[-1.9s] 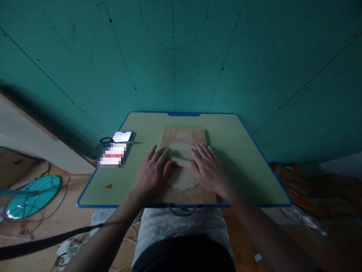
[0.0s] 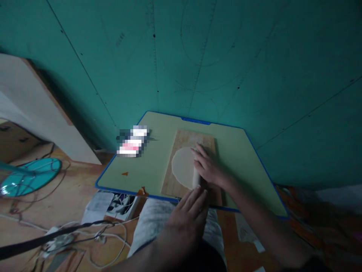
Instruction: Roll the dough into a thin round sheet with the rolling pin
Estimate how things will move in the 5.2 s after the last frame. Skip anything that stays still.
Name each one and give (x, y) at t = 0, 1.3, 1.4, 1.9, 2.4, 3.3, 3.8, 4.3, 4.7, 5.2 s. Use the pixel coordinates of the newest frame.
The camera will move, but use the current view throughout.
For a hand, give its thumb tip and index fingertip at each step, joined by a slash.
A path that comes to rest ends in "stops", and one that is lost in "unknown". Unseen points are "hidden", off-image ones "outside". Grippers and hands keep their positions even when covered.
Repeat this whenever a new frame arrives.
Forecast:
wooden rolling pin: (197, 172) (209, 170) (208, 169) (192, 176) (206, 171) (188, 164) (186, 165) (194, 167) (197, 170) (184, 162)
left hand: (202, 218)/(210, 203) (228, 214)/(226, 214) (227, 213)/(226, 213) (195, 221)/(210, 212) (224, 220)/(223, 216) (165, 174)/(181, 163) (184, 177)/(179, 159) (190, 175)/(187, 160) (190, 183)/(191, 167) (170, 177)/(175, 170)
right hand: (194, 161)/(190, 150) (207, 153)/(201, 146) (204, 151)/(198, 144) (171, 155)/(166, 148) (200, 153)/(195, 146) (199, 147)/(193, 142) (191, 148)/(189, 138) (202, 159)/(199, 150) (205, 159)/(200, 150) (214, 167)/(215, 149)

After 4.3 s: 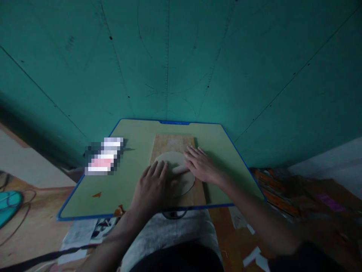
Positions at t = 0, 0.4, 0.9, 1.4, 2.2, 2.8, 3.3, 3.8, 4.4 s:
wooden rolling pin: (177, 171) (180, 173) (165, 168) (136, 165) (109, 172) (181, 168) (192, 168) (179, 171) (187, 171)
left hand: (173, 181)/(169, 165) (174, 189)/(173, 171) (150, 188)/(155, 179) (130, 185)/(132, 179) (106, 192)/(108, 183) (172, 206)/(185, 177) (202, 210)/(207, 193) (186, 213)/(191, 192) (204, 212)/(203, 195)
right hand: (184, 161)/(181, 153) (187, 160)/(182, 152) (195, 168)/(194, 150) (172, 181)/(175, 162) (160, 174)/(164, 159) (191, 150)/(187, 143) (184, 147)/(177, 145) (165, 146)/(161, 142) (171, 151)/(165, 146)

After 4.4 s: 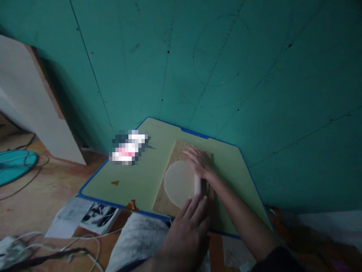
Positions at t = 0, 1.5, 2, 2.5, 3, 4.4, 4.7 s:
wooden rolling pin: (198, 184) (178, 187) (156, 176) (154, 176) (198, 180) (205, 183) (201, 187)
left hand: (209, 234)/(211, 215) (178, 197)/(178, 176) (153, 180)/(151, 166) (155, 181)/(152, 168) (200, 192)/(199, 178) (226, 227)/(223, 225) (222, 231)/(221, 218)
right hand: (186, 159)/(180, 152) (201, 164)/(196, 160) (196, 168)/(194, 168) (203, 175)/(201, 169) (202, 161)/(198, 154) (200, 160)/(194, 153) (190, 163)/(183, 154)

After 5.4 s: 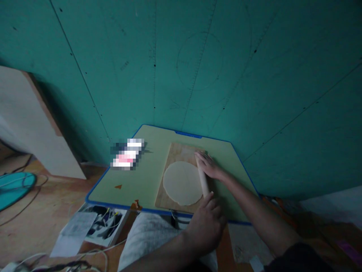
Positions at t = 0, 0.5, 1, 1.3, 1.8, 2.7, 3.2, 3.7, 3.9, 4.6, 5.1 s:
wooden rolling pin: (203, 180) (192, 181) (204, 181) (187, 176) (184, 180) (191, 198) (185, 189) (189, 176) (190, 168) (192, 174) (177, 184)
left hand: (224, 224)/(222, 221) (197, 217)/(210, 213) (199, 212)/(217, 202) (170, 189)/(192, 178) (186, 194)/(179, 173) (202, 230)/(194, 196) (191, 202)/(181, 178) (193, 165)/(184, 154) (193, 152)/(186, 145) (195, 160)/(193, 151) (178, 170)/(180, 161)
right hand: (198, 159)/(191, 154) (181, 153)/(179, 153) (206, 161)/(201, 157) (199, 161)/(194, 153) (193, 170)/(190, 160) (195, 188)/(191, 174) (188, 179)/(188, 167) (196, 163)/(197, 155) (199, 154)/(198, 151) (197, 172)/(200, 162) (176, 215)/(171, 187)

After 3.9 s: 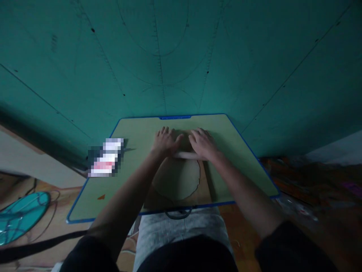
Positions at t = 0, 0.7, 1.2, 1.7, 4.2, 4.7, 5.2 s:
wooden rolling pin: (183, 155) (186, 161) (170, 178) (167, 175) (170, 177) (171, 178) (168, 180)
left hand: (183, 138)/(175, 131) (187, 145)/(184, 136) (170, 162)/(171, 151) (166, 153)/(167, 145) unknown
right hand: (190, 138)/(190, 134) (190, 159)/(193, 146) (171, 212)/(161, 184) (154, 237)/(147, 202) (186, 196)/(175, 184) (185, 196)/(174, 184) (187, 206)/(175, 194)

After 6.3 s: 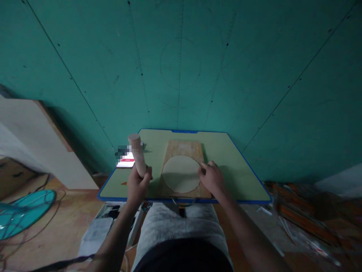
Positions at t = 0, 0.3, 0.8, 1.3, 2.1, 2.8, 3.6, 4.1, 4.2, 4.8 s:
wooden rolling pin: (140, 162) (143, 164) (144, 167) (144, 168) (142, 169) (142, 170) (138, 172) (144, 166) (157, 162) (188, 173)
round sheet of dough: (182, 174) (182, 174) (182, 175) (186, 172) (187, 172) (186, 175) (183, 173) (184, 183) stops
left hand: (151, 169)/(146, 174) (153, 174)/(149, 182) (153, 175)/(149, 183) (153, 176)/(150, 183) (153, 178)/(150, 185) (153, 178)/(150, 186) (153, 178)/(150, 186) (151, 176)/(147, 182) (154, 177)/(152, 180) (182, 167)/(181, 157)
right hand: (200, 168)/(199, 168) (199, 169)/(198, 169) (198, 166)/(195, 165) (201, 159)/(197, 157) (199, 169)/(196, 159) (197, 195)/(194, 167) (181, 168)/(180, 157) (190, 180)/(192, 167) (199, 177)/(198, 163) (194, 180)/(194, 164)

